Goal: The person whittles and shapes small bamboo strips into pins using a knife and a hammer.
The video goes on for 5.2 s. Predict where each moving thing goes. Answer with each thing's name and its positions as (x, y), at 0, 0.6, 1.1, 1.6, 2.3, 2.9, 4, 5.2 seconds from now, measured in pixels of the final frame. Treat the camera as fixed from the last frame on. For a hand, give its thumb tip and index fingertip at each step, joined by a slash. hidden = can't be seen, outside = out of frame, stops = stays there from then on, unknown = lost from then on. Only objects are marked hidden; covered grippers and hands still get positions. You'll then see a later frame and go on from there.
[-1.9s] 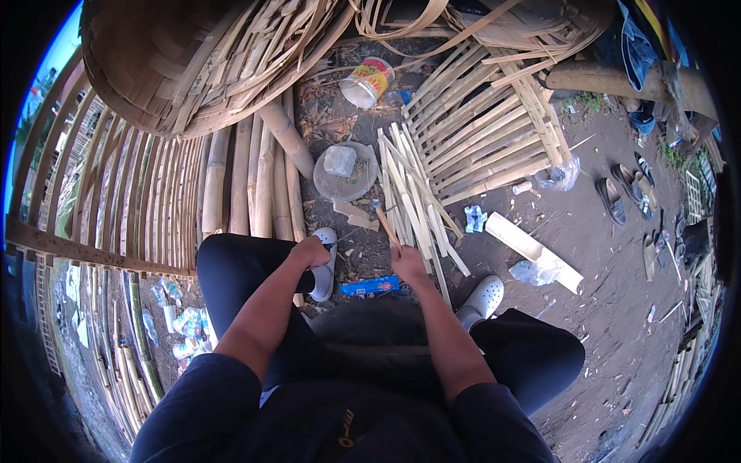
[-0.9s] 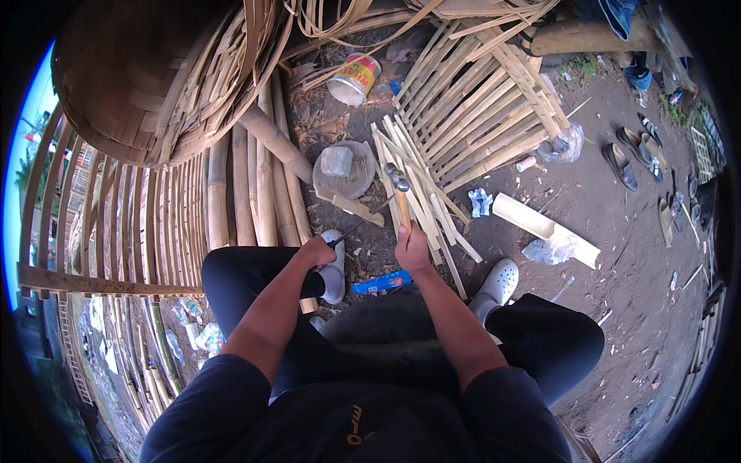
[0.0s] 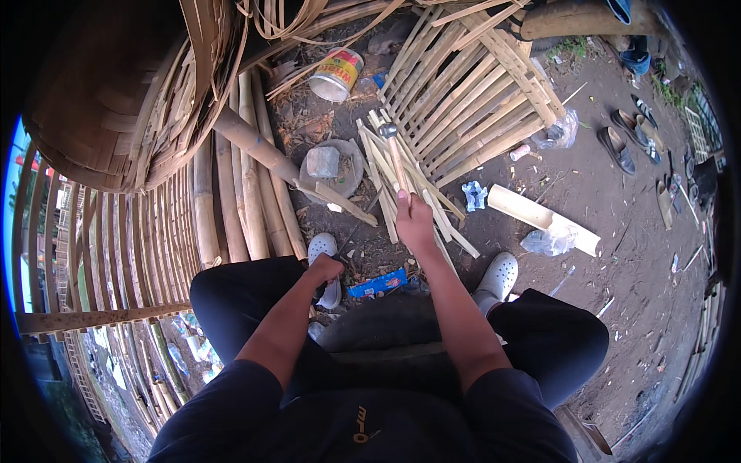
wooden-handled hammer: (397, 164) (381, 173) (393, 209) (395, 218) (410, 180) (395, 229) (397, 232) (418, 215)
narrow split bamboo strip: (342, 203) (322, 238) (330, 237) (330, 243) (356, 185) (352, 187) (328, 255) (396, 171)
left hand: (338, 269)/(334, 275) (336, 278)/(332, 280) (341, 273)/(338, 277) (345, 270)/(340, 273) (346, 270)/(340, 272) (343, 275)/(340, 285) (342, 284)/(337, 290) (350, 282)/(342, 288)
right hand: (400, 196)/(401, 212) (386, 201)/(391, 216) (398, 224)/(407, 240) (400, 228)/(406, 242) (413, 197)/(416, 218) (402, 238)/(411, 251) (403, 246)/(409, 260) (422, 209)/(418, 230)

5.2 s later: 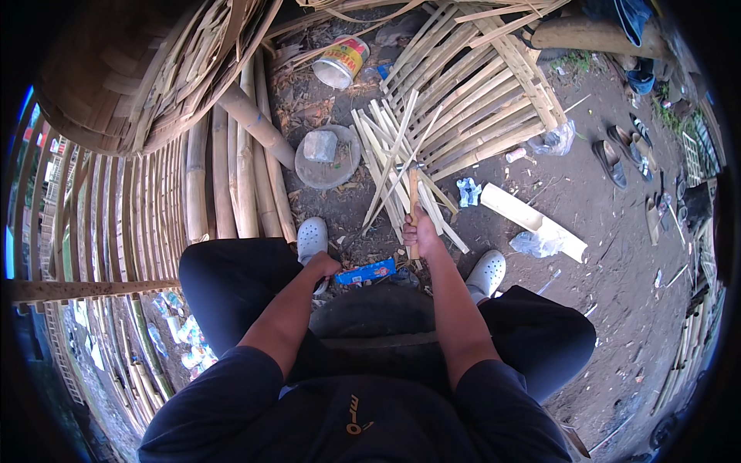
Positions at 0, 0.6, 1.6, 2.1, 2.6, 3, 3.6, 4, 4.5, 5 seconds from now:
wooden-handled hammer: (413, 206) (399, 181) (395, 179) (420, 206) stops
long black-handled knife: hidden hidden (333, 244) (347, 229) (390, 191) (391, 205) stops
narrow split bamboo strip: (395, 162) (369, 165) stops
left hand: (339, 270)/(331, 275) (338, 275)/(328, 279) (337, 249)/(330, 250) (351, 244)/(341, 246) (388, 220)/(377, 203) (470, 286)/(469, 287) (483, 293)/(481, 292) (484, 291)/(481, 287) stops
right hand: (418, 201)/(412, 222) (394, 198)/(403, 216) (392, 191)/(400, 206) (423, 221)/(430, 217) (548, 202)/(551, 206) (513, 291)/(513, 289) (489, 334)/(489, 334) (487, 336)/(488, 336) (484, 350)/(485, 351) (476, 388)/(473, 389)

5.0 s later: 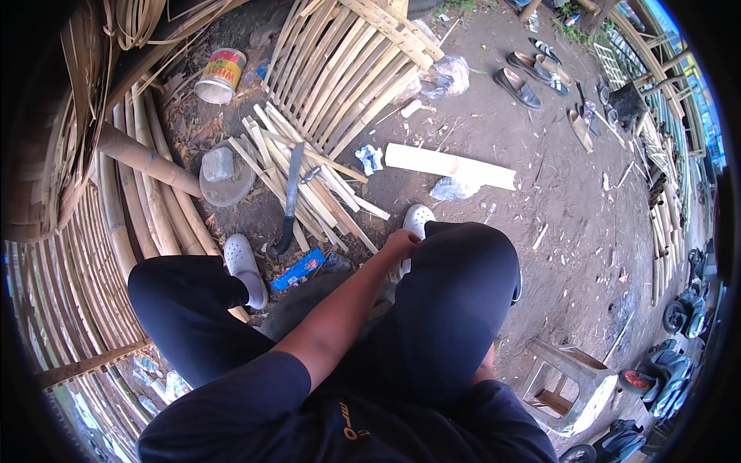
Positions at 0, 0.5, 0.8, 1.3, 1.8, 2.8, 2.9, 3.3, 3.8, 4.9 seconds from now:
wide half-round bamboo section: (452, 166) (452, 166) (452, 166) (452, 166) (452, 166) (449, 174) (449, 175) (469, 159) (444, 65) (207, 186)
small crumpled clear plastic bag: (455, 189) (455, 189) (455, 189) (452, 190) (445, 205) (445, 199) (445, 198) (446, 196) (446, 196) hidden
left hand: (424, 246)/(418, 248) (411, 242)/(410, 246) (376, 190)/(378, 188) (446, 187)/(440, 170) (430, 201)/(420, 191) (445, 198)/(433, 189) (441, 194)/(429, 184) (421, 148)/(396, 121) (414, 64)/(415, 55) (198, 193)/(194, 185)
right hand: (452, 345)/(450, 347) (446, 279)/(440, 282) (433, 228)/(429, 231) (450, 191)/(471, 192) (425, 181)/(429, 199) (431, 170)/(431, 157) (430, 173)/(430, 160) (462, 170)/(472, 146) (465, 114)/(497, 64) (227, 213)/(241, 191)

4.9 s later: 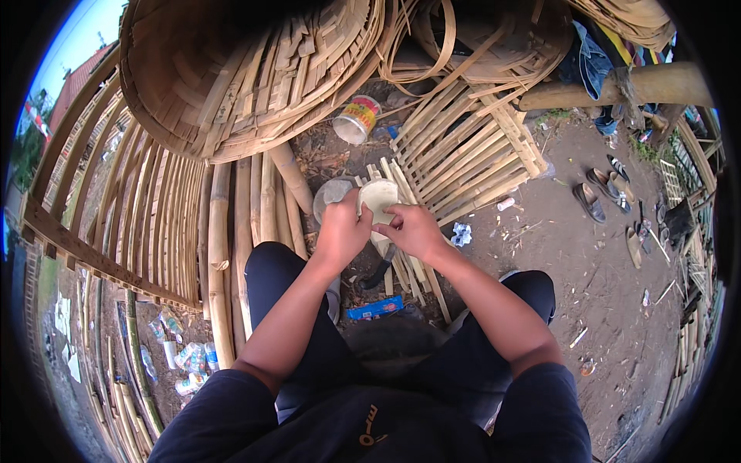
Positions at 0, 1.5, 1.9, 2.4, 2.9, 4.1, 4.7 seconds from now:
long black-handled knife: (386, 262) (386, 262) (386, 262) (386, 262) (394, 242) (403, 249) (344, 182)
wide half-round bamboo section: (379, 205) (321, 206) (331, 208) (344, 212) (356, 212) (360, 217) (352, 215)
left hand: (366, 206)/(363, 199) (302, 200)/(298, 190) (309, 201)/(306, 190) (324, 202)/(322, 192) (336, 206)/(336, 199) (345, 199)/(346, 187) (339, 198)/(338, 183)
right hand: (374, 232)/(388, 221) (452, 155)/(454, 149) (418, 203)/(416, 202) (403, 252)/(405, 255) (371, 279)/(374, 287) (395, 277)/(393, 280) (389, 211)/(391, 215)

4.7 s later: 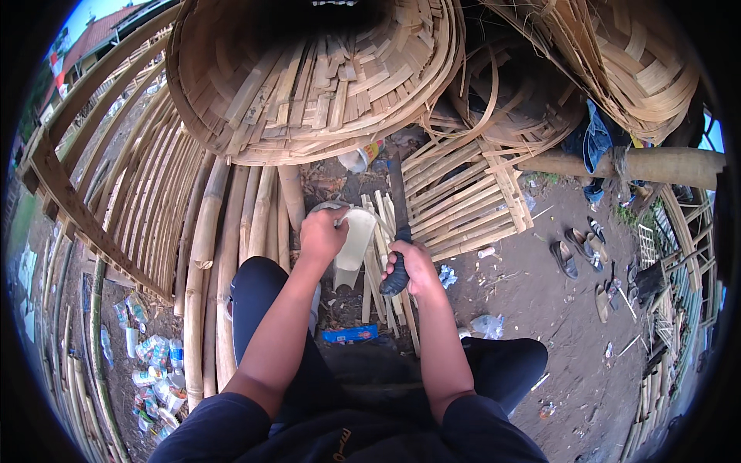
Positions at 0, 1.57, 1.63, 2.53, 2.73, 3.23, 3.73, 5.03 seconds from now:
long black-handled knife: (401, 220) (353, 226) (363, 226) (364, 227) (369, 206) (368, 223) (372, 226) (390, 216)
wide half-round bamboo section: (354, 242) (354, 240) (360, 245) (344, 242) (351, 243) (350, 242) (351, 241) (371, 236)
left hand: (345, 223)/(345, 209) (350, 241)/(349, 252) (351, 242)/(348, 255) (350, 256)/(346, 264) (349, 251)/(347, 254) (351, 255)/(343, 265) (357, 254)/(346, 274) (355, 252)/(349, 273)
right hand: (392, 244)/(393, 249) (364, 237)/(375, 236) (362, 237)/(372, 238) (355, 233)/(362, 242) (357, 230)/(366, 241) (359, 231)/(367, 242) (361, 233)/(370, 244) (412, 293)/(412, 293)

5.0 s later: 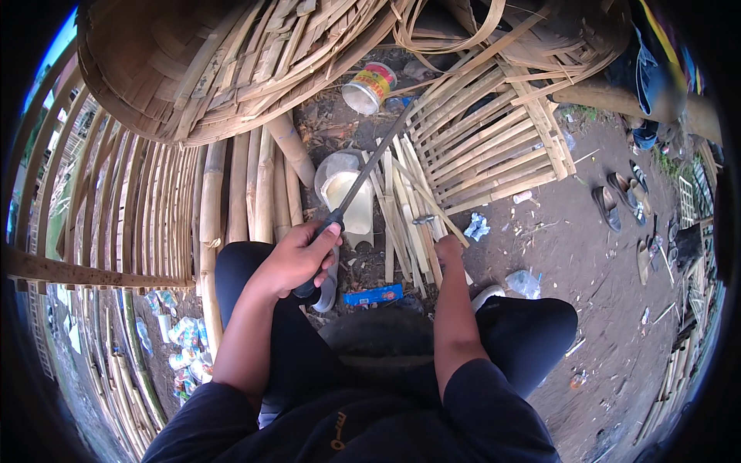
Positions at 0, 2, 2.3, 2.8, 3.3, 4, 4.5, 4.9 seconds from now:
wooden-handled hammer: (432, 243) (434, 169) (425, 166) (458, 161) (404, 180) (420, 172) (396, 184) (426, 176)
long black-handled knife: (358, 185) (361, 191) (350, 191) (340, 185) (348, 193) (322, 174) (339, 190) (337, 188)
wide half-round bamboo section: (352, 206) (335, 224) (330, 218) (322, 209) (327, 214) (311, 206) (323, 210) (319, 210)
left hand: (340, 225)/(339, 249) (350, 220)/(341, 245) (341, 227)/(335, 248) (330, 227)/(323, 255) (334, 235)/(331, 261) (306, 219)/(312, 244) (321, 228)/(324, 251) (322, 229)/(323, 252)
right hand: (437, 245)/(438, 245) (455, 206)/(469, 216) (449, 200)/(462, 209) (444, 203)/(457, 208) (433, 211)/(450, 219) (440, 210)/(454, 220) (425, 216)/(441, 221) (434, 213)/(444, 217)

